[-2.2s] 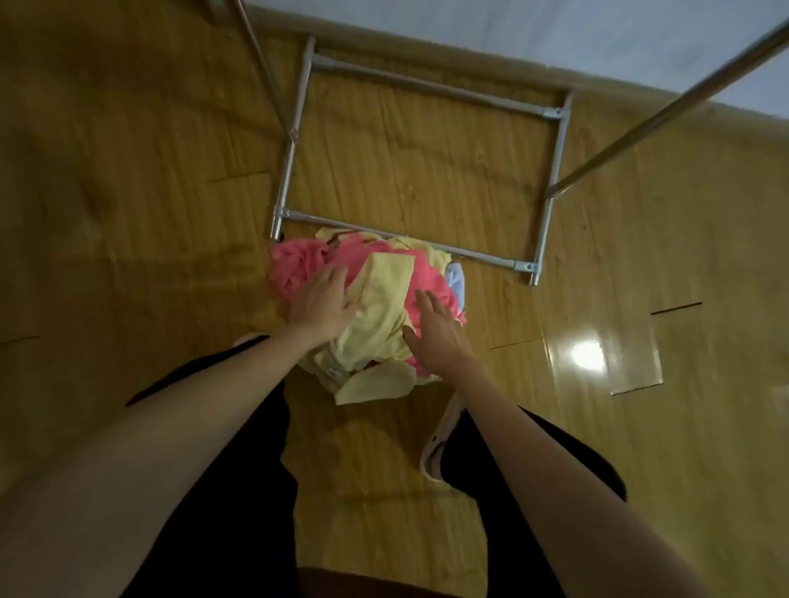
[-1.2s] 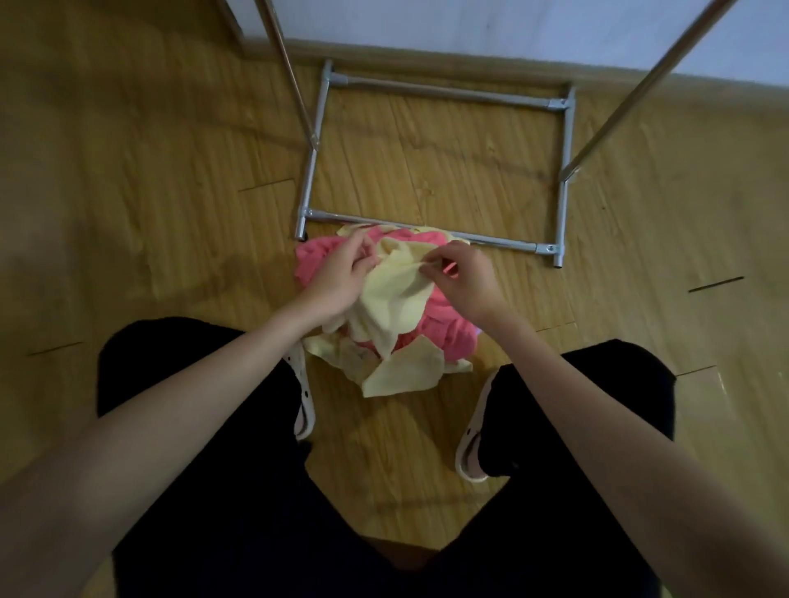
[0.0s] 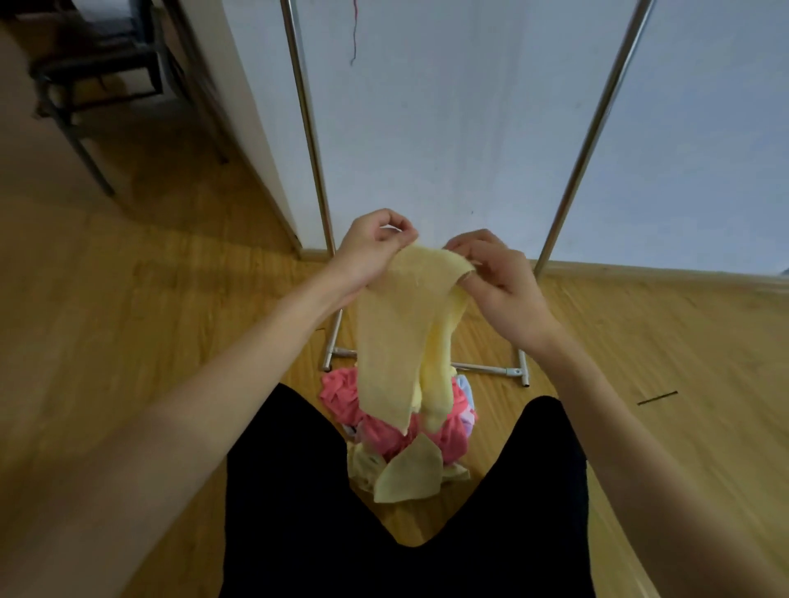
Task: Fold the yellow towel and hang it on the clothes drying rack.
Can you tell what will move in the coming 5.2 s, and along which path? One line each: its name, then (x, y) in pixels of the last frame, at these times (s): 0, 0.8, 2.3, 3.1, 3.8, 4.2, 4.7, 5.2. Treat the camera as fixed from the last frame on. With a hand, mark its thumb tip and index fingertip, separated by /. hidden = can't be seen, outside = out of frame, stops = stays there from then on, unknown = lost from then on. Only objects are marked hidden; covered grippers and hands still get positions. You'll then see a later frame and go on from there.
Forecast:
yellow towel: (404, 330) (413, 339) (417, 316) (457, 321) (436, 330) (414, 311) (409, 346) (410, 342)
left hand: (416, 232)/(414, 234) (417, 263)/(413, 252) (443, 239)/(435, 229) (440, 316)/(450, 305) (369, 230)/(381, 239) (361, 182)/(380, 193) (375, 182)/(392, 192) (384, 180)/(403, 186)
right hand: (457, 274)/(444, 275) (414, 218)/(423, 231) (452, 241)/(429, 251) (455, 210)/(454, 220) (499, 266)/(510, 263) (469, 279)/(477, 273) (385, 283)/(413, 281) (402, 261)/(431, 265)

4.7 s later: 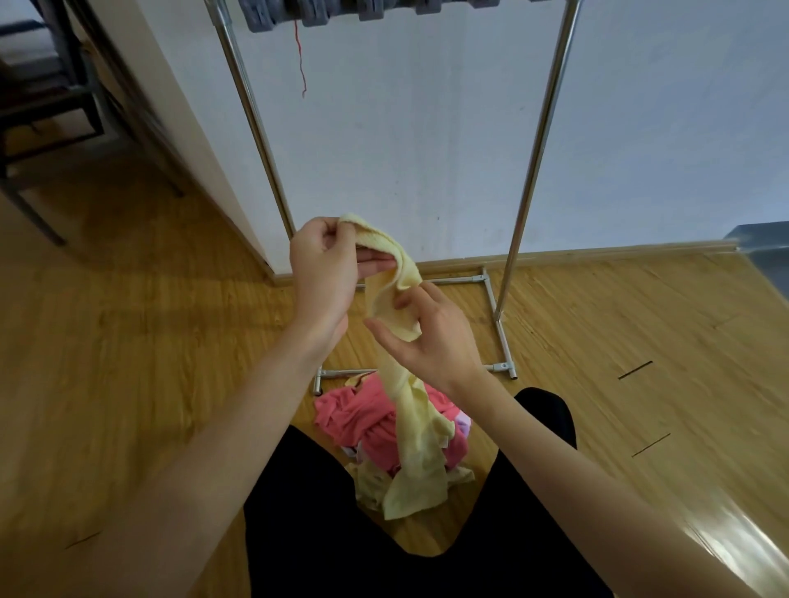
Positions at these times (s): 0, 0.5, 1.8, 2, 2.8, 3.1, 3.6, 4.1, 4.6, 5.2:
yellow towel: (402, 376) (402, 371) (419, 273) (406, 251) (428, 280) (435, 311) (434, 314) (409, 302) (426, 307) (429, 279)
left hand: (346, 222)/(363, 228) (355, 220)/(373, 222) (344, 73)/(334, 79) (333, 42)/(322, 49) (398, 137)/(434, 113) (379, 206)/(439, 196) (419, 188)/(420, 197) (448, 138)/(424, 142) (457, 98)/(430, 116) (421, 308)/(419, 285)
right hand: (369, 317)/(395, 309) (382, 291)/(410, 291) (498, 124)/(498, 128) (491, 105)/(487, 112) (481, 87)/(472, 89) (457, 103)/(446, 105) (455, 131)/(451, 135) (455, 120)/(442, 127) (456, 123)/(437, 94) (453, 139)/(433, 123)

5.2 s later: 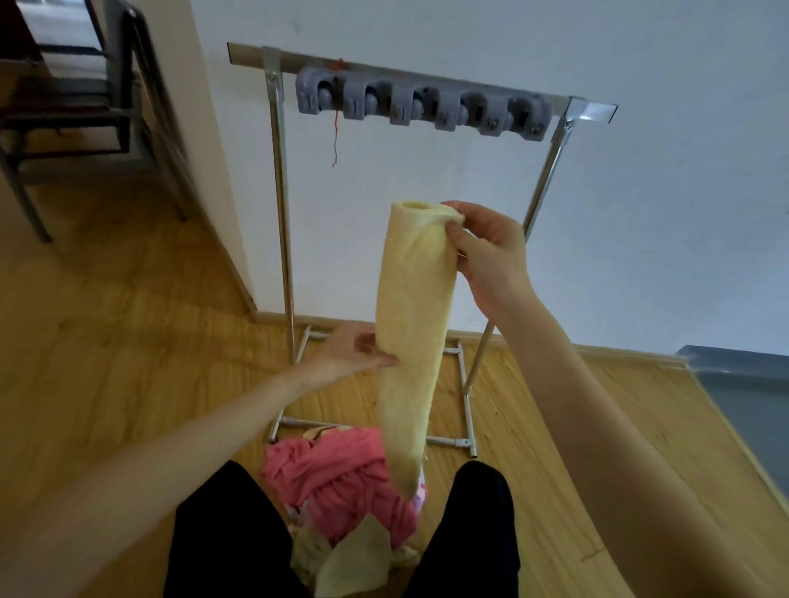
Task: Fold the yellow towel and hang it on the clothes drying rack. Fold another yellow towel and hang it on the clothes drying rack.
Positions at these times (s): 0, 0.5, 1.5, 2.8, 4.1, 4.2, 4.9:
yellow towel: (411, 339) (404, 359) (446, 347) (586, 87) (518, 210) stops
left hand: (398, 365)/(400, 343) (388, 357)/(378, 367) (453, 326)/(438, 333) (517, 100)/(540, 92) (456, 273)/(469, 260) (441, 299)/(452, 285) (331, 487)/(335, 480)
right hand: (449, 231)/(436, 216) (516, 322)/(515, 313) (473, 339)/(481, 342) (606, 130)/(599, 119) (525, 270)/(515, 249) (510, 299)/(501, 281) (401, 499)/(396, 490)

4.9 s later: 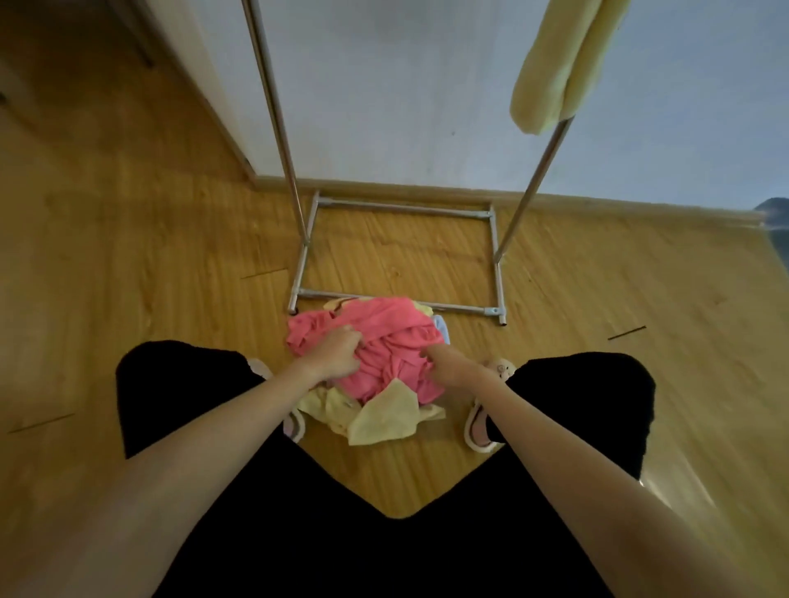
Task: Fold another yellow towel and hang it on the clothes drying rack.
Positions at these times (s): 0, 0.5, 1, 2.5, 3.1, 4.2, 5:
yellow towel: (377, 417) (378, 399) (381, 405) (487, 202) (515, 141) (459, 213) (378, 232)
left hand: (353, 359)/(357, 352) (361, 388)/(365, 387) (377, 398)/(380, 384) (414, 62)/(434, 57) (472, 27)/(461, 26) (361, 42)/(373, 63) (343, 63)/(350, 75)
right hand: (431, 370)/(425, 361) (402, 384)/(403, 374) (397, 386)/(398, 389) outside outside (561, 149)/(565, 135) (409, 248)/(392, 235)

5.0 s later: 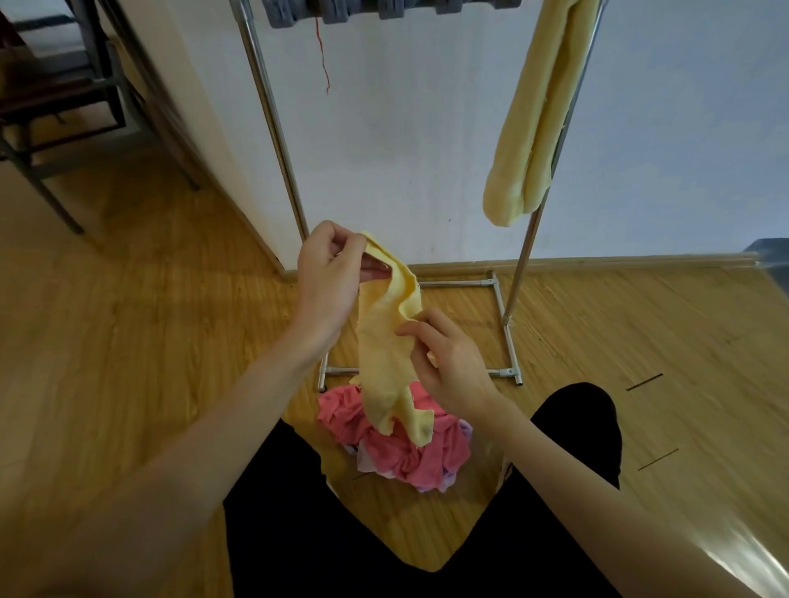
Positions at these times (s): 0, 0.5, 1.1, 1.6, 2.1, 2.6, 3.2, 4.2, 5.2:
yellow towel: (388, 343) (388, 351) (393, 348) (432, 349) (436, 270) (441, 279) (451, 326) (432, 343) (429, 291)
left hand: (359, 238)/(364, 244) (374, 232)/(377, 238) (331, 253)/(323, 266) (384, 301)/(382, 294) (387, 89)/(371, 89) (369, 138)/(400, 130) (398, 261)/(454, 251) (461, 206)/(451, 205) (434, 183)/(421, 145)
right hand: (413, 341)/(400, 332) (380, 291)/(404, 290) (442, 282)/(443, 280) (466, 266)/(460, 265) (540, 155)/(540, 149) (517, 129)/(521, 114) (476, 176)/(469, 170) (463, 200)/(460, 189) (456, 164)/(471, 131)

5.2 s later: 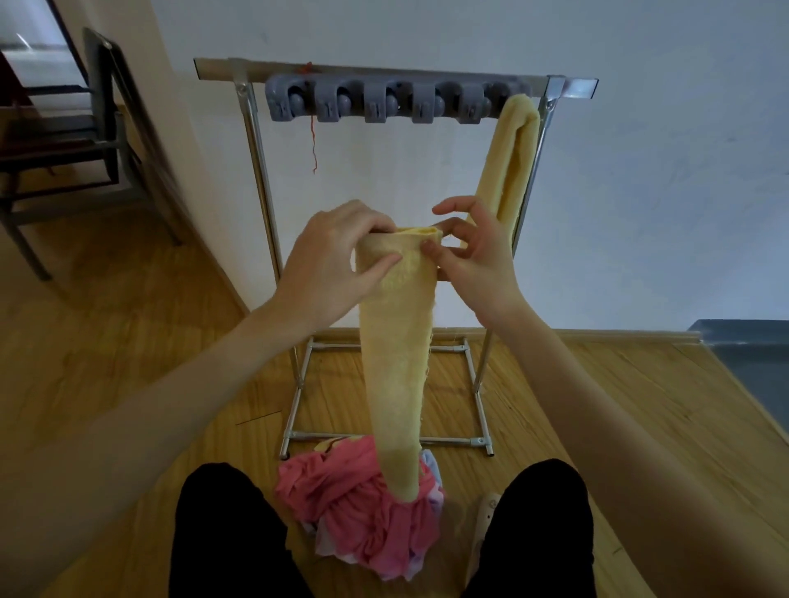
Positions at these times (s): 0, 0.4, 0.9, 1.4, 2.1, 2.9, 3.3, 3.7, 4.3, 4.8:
yellow towel: (397, 351) (391, 364) (410, 380) (393, 371) (438, 345) (549, 80) (551, 52) (541, 90) (524, 124) (515, 117)
left hand: (404, 255)/(394, 224) (394, 386)/(384, 370) (389, 366)/(384, 377) (420, 348)/(419, 353) (420, 328)/(431, 316) (500, 102)/(527, 67) (496, 72)/(514, 45) (492, 122)/(513, 101) (494, 204)/(483, 158) (453, 246)/(454, 236)
right hand: (424, 241)/(437, 215) (417, 258)/(431, 238) (507, 362)/(521, 348) (453, 350)/(444, 339) (502, 331)/(500, 333) (608, 94)/(585, 87) (609, 81)/(587, 54) (572, 118)/(559, 98) (534, 198)/(564, 160) (537, 256)/(533, 254)

